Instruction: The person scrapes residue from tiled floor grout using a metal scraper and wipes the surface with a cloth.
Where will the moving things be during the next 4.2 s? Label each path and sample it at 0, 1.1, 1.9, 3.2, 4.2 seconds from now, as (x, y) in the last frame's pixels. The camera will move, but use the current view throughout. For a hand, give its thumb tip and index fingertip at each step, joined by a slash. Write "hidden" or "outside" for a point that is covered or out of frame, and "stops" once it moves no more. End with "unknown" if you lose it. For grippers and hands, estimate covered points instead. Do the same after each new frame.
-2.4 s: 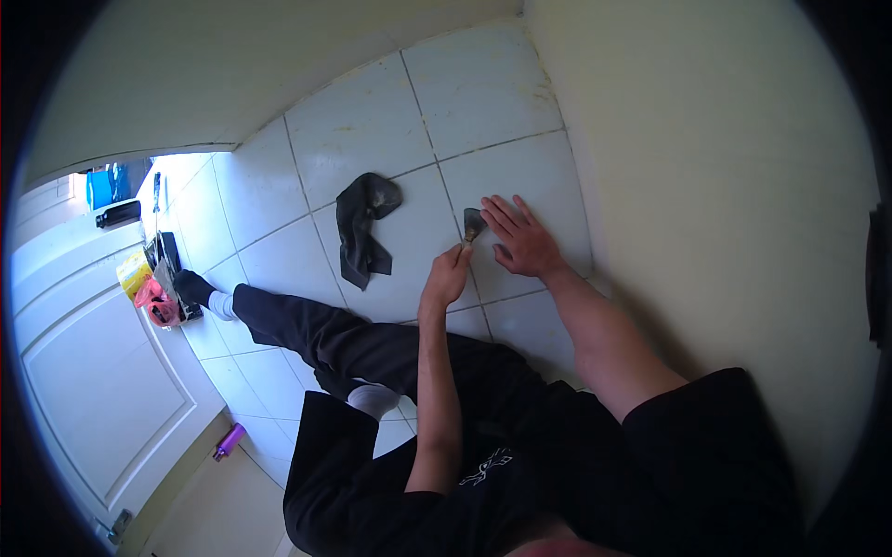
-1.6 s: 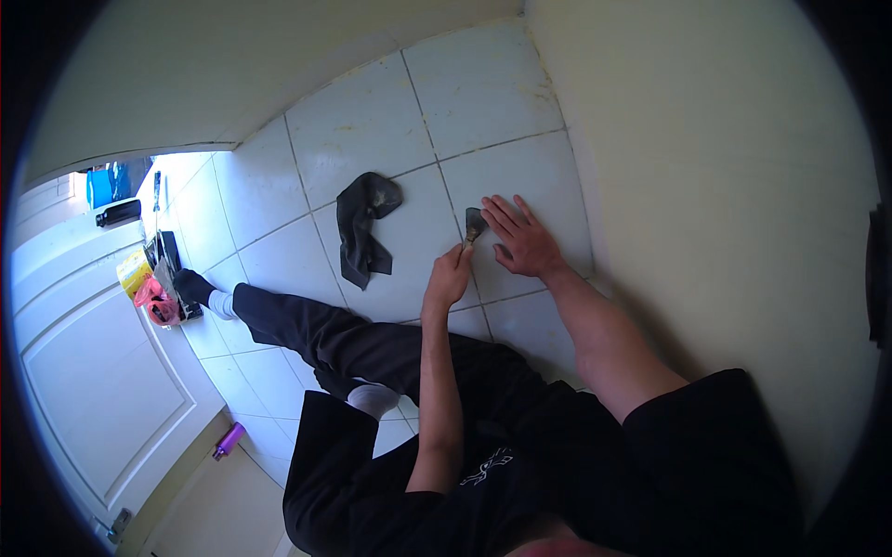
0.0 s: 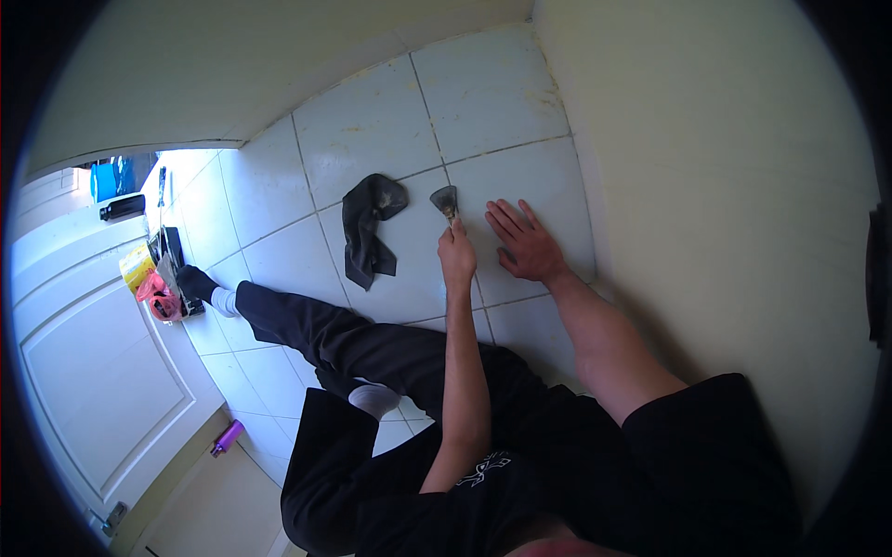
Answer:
metal scraper: (450, 212) (444, 202) (452, 242) (449, 266) (444, 180)
left hand: (456, 217)/(464, 233) (449, 206)/(451, 222) (457, 247)/(460, 263) (453, 273)/(456, 290) (447, 185)/(451, 203)

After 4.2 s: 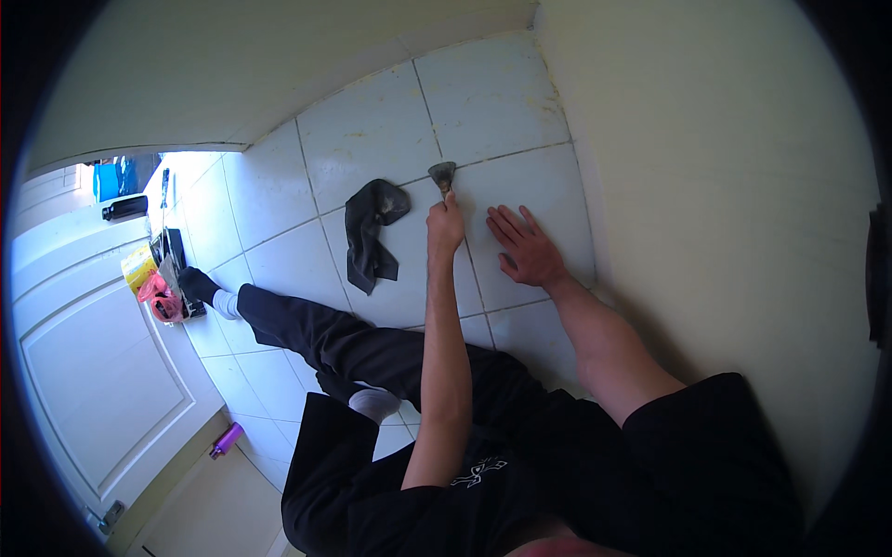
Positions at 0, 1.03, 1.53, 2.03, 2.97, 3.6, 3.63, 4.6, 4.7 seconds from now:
metal scraper: (445, 187) (433, 182) (429, 175) (423, 167) (435, 180) (438, 177) (441, 180) (437, 166) (444, 177)
left hand: (448, 192)/(452, 210) (439, 185)/(440, 202) (436, 176)/(435, 196) (431, 169)/(428, 188) (442, 179)/(440, 197) (442, 178)/(440, 197) (445, 182)/(443, 201) (444, 169)/(446, 192) (451, 179)/(453, 201)

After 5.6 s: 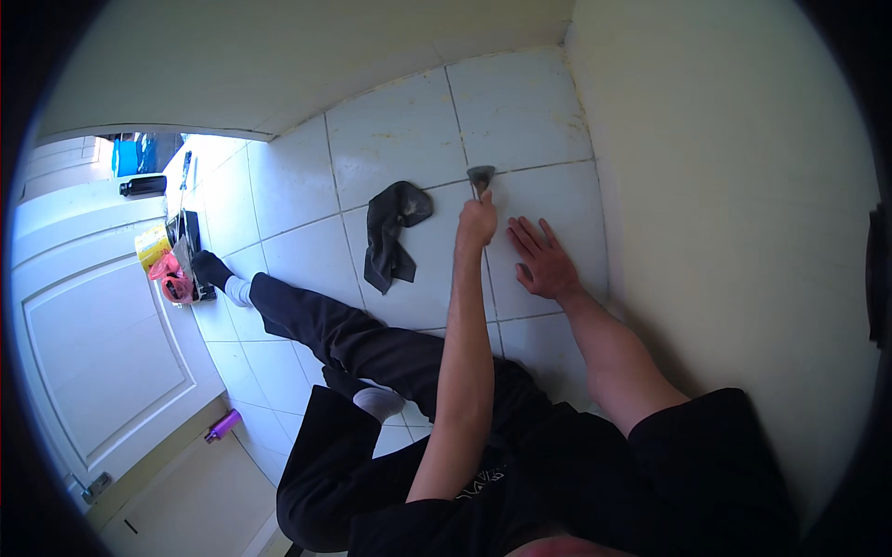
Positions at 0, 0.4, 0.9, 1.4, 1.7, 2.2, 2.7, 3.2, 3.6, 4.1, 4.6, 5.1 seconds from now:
metal scraper: (481, 187) (472, 179) (468, 183) (472, 215) (471, 219) (489, 218) (497, 212) (494, 211) (489, 210) (484, 214) stops
left hand: (484, 186)/(482, 210) (485, 180)/(479, 202) (473, 187)/(464, 209) (474, 228)/(483, 243) (473, 236)/(484, 243) (486, 244)/(493, 241) (510, 239)/(500, 231) (496, 229)/(495, 229) (479, 221)/(499, 230) (488, 229)/(500, 233) (487, 232)/(495, 232) (483, 233)/(491, 228)

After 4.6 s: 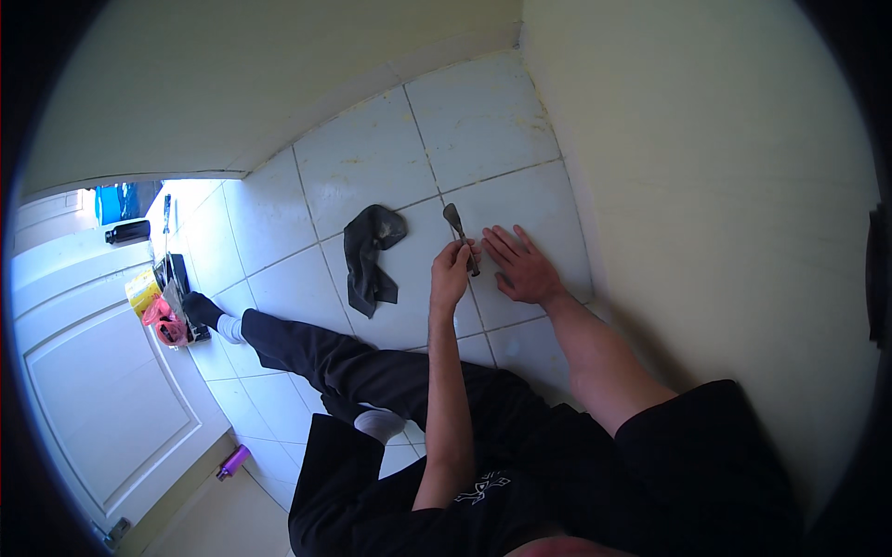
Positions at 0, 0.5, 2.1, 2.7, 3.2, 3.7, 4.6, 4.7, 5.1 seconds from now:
metal scraper: (457, 228) (457, 226) (457, 225) (464, 221) (479, 219) (474, 218) (477, 196) (491, 199) (486, 196)
left hand: (465, 244)/(473, 243) (462, 245)/(470, 240) (466, 247)/(465, 238) (467, 244)/(458, 236) (480, 236)/(470, 227) (477, 228)/(486, 232) (485, 197)/(479, 200) (497, 197)/(487, 199) (497, 198)/(488, 197)

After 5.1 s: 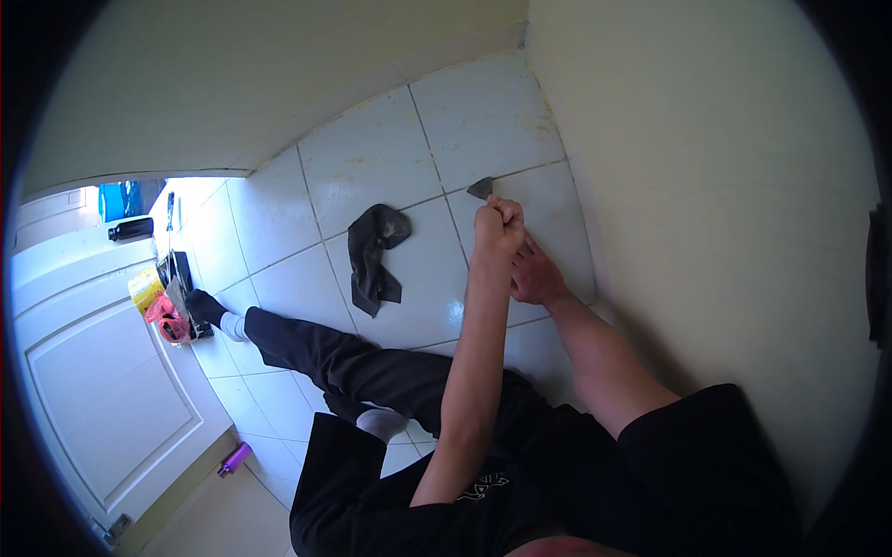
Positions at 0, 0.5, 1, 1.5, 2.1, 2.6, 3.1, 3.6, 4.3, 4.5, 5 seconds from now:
metal scraper: (486, 195) (474, 197) (481, 211) (486, 193) (480, 191) (465, 168) (445, 189) (368, 170) (386, 156) (426, 158) (424, 154)
left hand: (497, 197)/(488, 196) (471, 207)/(479, 209) (476, 217)/(486, 224) (484, 198)/(494, 209) (477, 198)/(490, 215) (469, 182)/(480, 195) (444, 200)/(443, 204) (370, 170)/(355, 182) (387, 158)/(373, 162) (418, 159)/(406, 161) (415, 153)/(402, 155)

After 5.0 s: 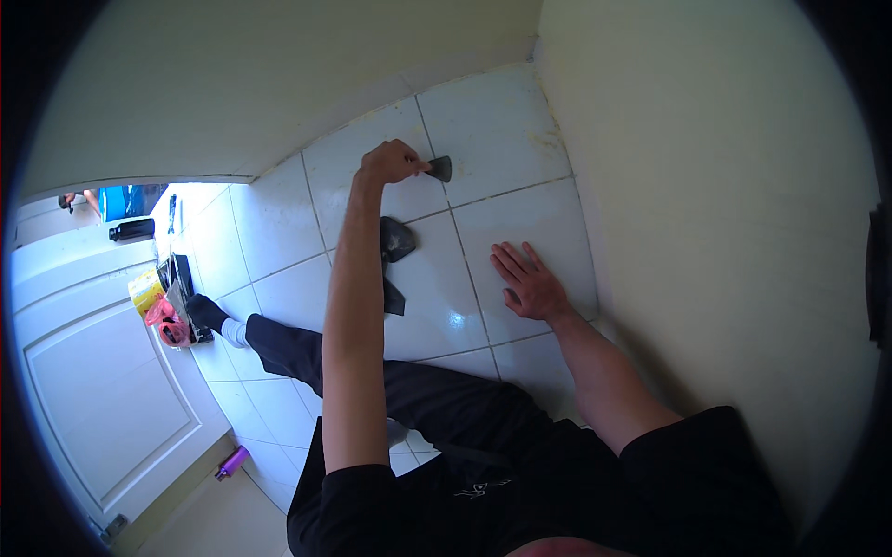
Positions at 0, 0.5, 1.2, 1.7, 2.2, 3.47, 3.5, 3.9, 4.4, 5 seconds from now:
metal scraper: (432, 167) (437, 170) (424, 166) (420, 172) (459, 162) (452, 140) (447, 140) (430, 159) (450, 178) (456, 190)
left hand: (423, 167)/(410, 168) (426, 168)/(414, 168) (419, 163)/(406, 164) (416, 168)/(406, 168) (456, 161)/(443, 163) (452, 139)/(437, 148) (448, 141)/(433, 149) (427, 165)/(416, 176) (448, 181)/(436, 189) (457, 192)/(446, 208)

